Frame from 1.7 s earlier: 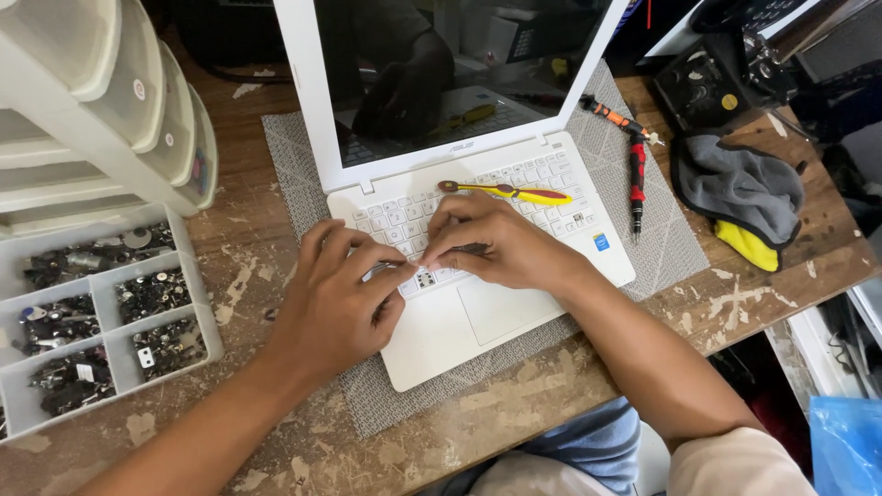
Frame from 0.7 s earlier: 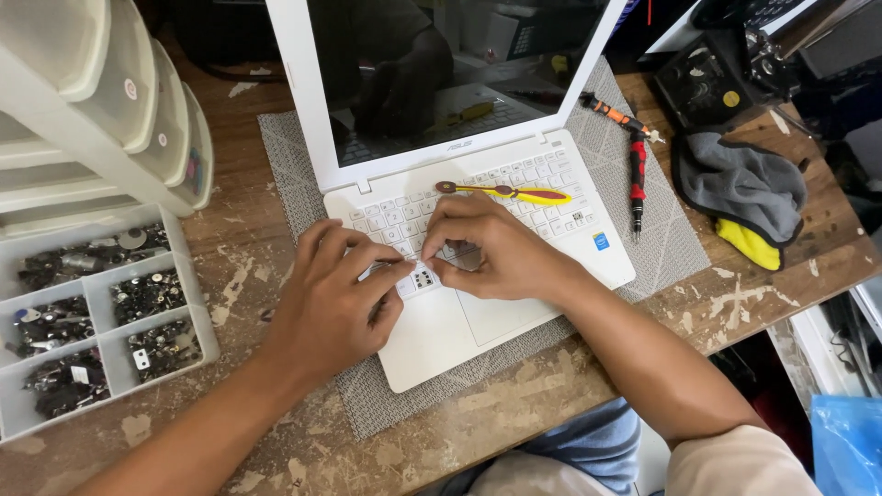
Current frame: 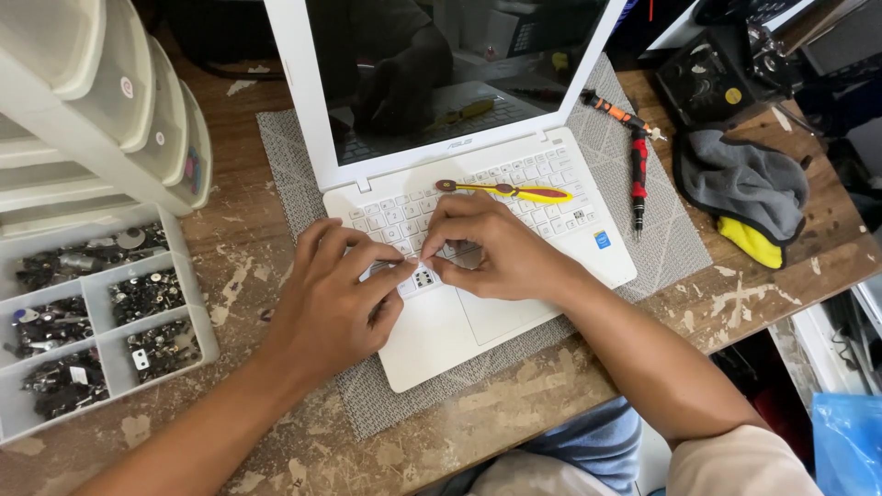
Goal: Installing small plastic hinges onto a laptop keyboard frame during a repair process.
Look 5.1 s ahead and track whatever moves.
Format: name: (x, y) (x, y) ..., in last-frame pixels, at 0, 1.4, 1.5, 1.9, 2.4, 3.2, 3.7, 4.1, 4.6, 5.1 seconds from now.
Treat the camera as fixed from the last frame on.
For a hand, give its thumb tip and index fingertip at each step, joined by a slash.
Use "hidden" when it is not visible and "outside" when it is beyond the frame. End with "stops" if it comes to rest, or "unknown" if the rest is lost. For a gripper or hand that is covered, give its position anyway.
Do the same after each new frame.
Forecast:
left hand: (382, 281)/(409, 273) (384, 282)/(409, 279) (383, 281)/(411, 276) (387, 280)/(414, 270) (406, 281)/(417, 263) (404, 274)/(408, 275) stops
right hand: (428, 266)/(423, 264) (427, 265)/(424, 262) (427, 265)/(424, 262) (427, 264)/(424, 263) (427, 268)/(427, 268) (428, 277)/(415, 287) (427, 263)/(424, 263) stops

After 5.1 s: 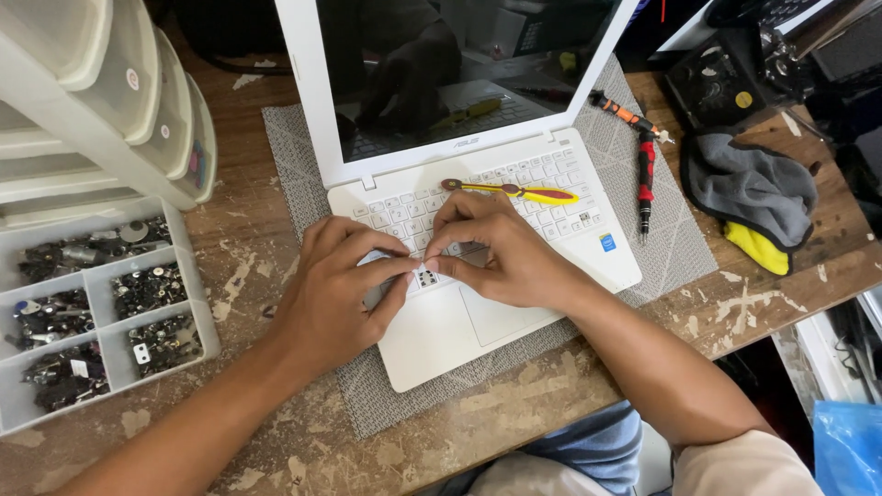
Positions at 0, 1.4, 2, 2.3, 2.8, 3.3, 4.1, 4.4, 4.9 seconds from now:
left hand: (401, 274)/(416, 271) (388, 292)/(414, 284) (390, 291)/(419, 290) (399, 297)/(415, 284) (405, 296)/(415, 294) (387, 279)/(407, 282) stops

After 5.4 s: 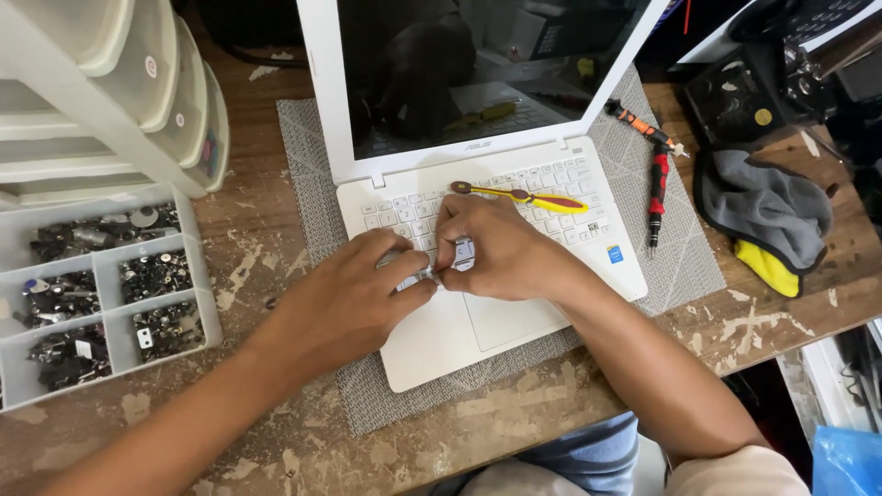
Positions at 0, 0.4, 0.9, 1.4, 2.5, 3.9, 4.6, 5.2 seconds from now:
small white plastic key hinge: (436, 278) (435, 277) (430, 279) (426, 278) (414, 274) (426, 261) stops
left hand: (393, 286)/(419, 288) (392, 287)/(419, 287) (382, 275)/(412, 269) (389, 269)/(409, 265) (390, 270)/(412, 267) (409, 278)/(423, 268) (410, 271)/(424, 260) (412, 272)/(417, 272)
right hand: (443, 276)/(443, 274) (443, 273)/(442, 268) (440, 278)/(433, 273) (437, 273)/(440, 280) (423, 274)/(418, 281) (442, 266)/(429, 267) (442, 270)/(430, 268) (436, 272)/(427, 272)

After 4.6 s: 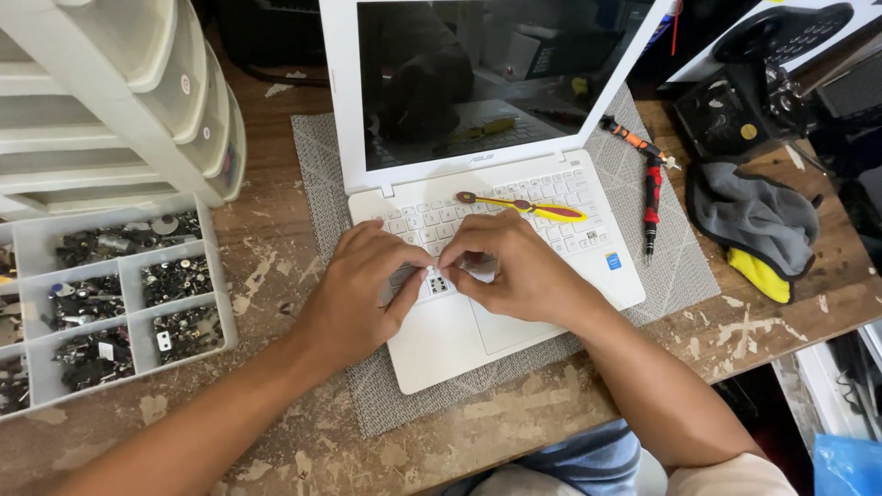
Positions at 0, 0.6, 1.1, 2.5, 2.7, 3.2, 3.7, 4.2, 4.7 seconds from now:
small white plastic key hinge: (434, 266) (431, 269) (434, 283) (439, 284) (435, 282) (432, 283) (436, 283) stops
left hand: (416, 277)/(430, 266) (419, 277)/(424, 277) (413, 290)/(422, 290) (412, 296)/(427, 297) (407, 290)/(424, 290) (403, 290)/(420, 295) (411, 289)/(425, 289) (404, 289)/(422, 289) (403, 292)/(424, 290)
right hand: (448, 275)/(436, 273) (443, 277)/(434, 277) (448, 286)/(439, 292) (449, 284)/(442, 281) (449, 285)/(442, 282) (444, 285)/(439, 283) (444, 285)/(441, 283) (443, 281)/(441, 282) (449, 281)/(446, 277)

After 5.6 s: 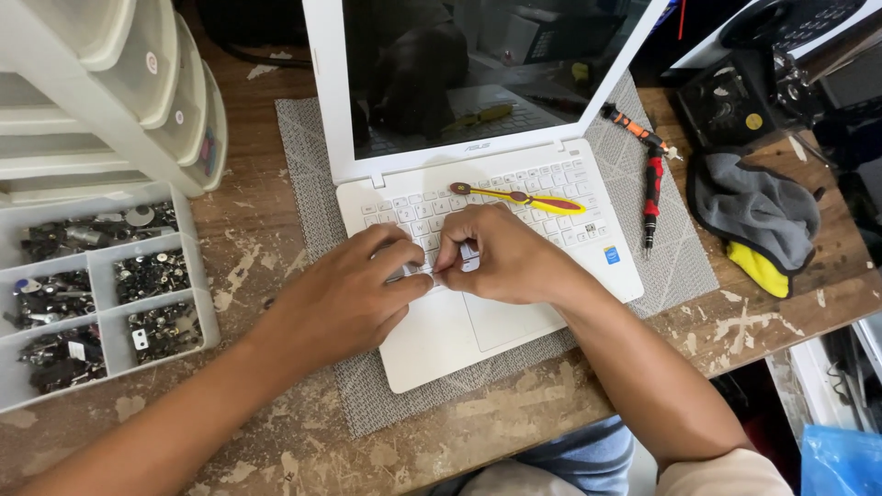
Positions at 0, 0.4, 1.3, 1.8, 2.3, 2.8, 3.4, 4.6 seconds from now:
left hand: (400, 287)/(416, 290) (402, 288)/(416, 290) (400, 280)/(416, 272) (398, 289)/(416, 287) (394, 287)/(412, 285) (397, 282)/(405, 288) (389, 264)/(408, 259) (409, 277)/(417, 271)
right hand: (444, 276)/(442, 277) (445, 275)/(444, 277) (443, 276)/(443, 269) (451, 269)/(455, 263) (451, 268)/(456, 259) (484, 229)/(488, 223) (463, 282)/(454, 269) (437, 277)/(425, 272)

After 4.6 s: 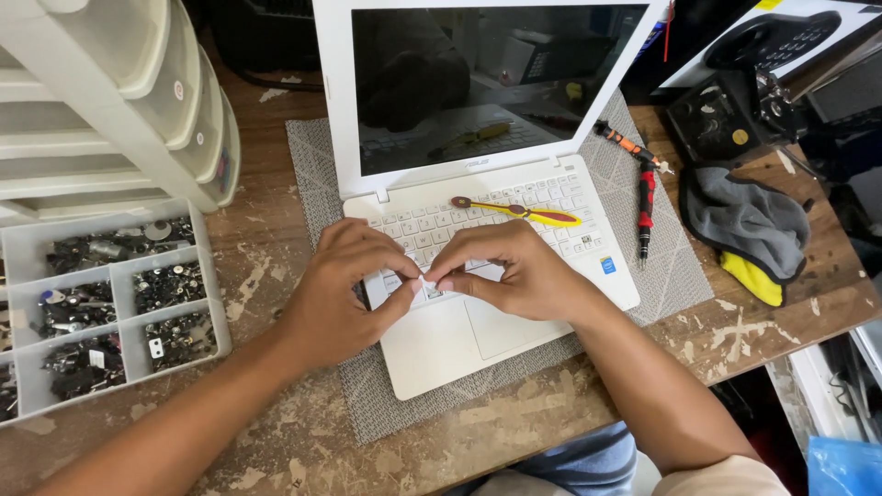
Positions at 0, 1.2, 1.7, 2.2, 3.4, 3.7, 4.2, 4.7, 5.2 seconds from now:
left hand: (410, 286)/(418, 281) (415, 285)/(420, 284) (405, 276)/(408, 275) (405, 274)/(408, 276) (410, 283)/(410, 283) (410, 283)/(410, 282) (413, 286)/(413, 285) (412, 311)/(416, 311) (399, 290)/(423, 273)
right hand: (437, 285)/(425, 281) (437, 285)/(426, 274) (448, 299)/(427, 284) (435, 291)/(432, 279) (432, 286)/(435, 274) (436, 290)/(438, 280) (438, 284)/(437, 280) (440, 281)/(438, 275) (439, 303)/(428, 293)

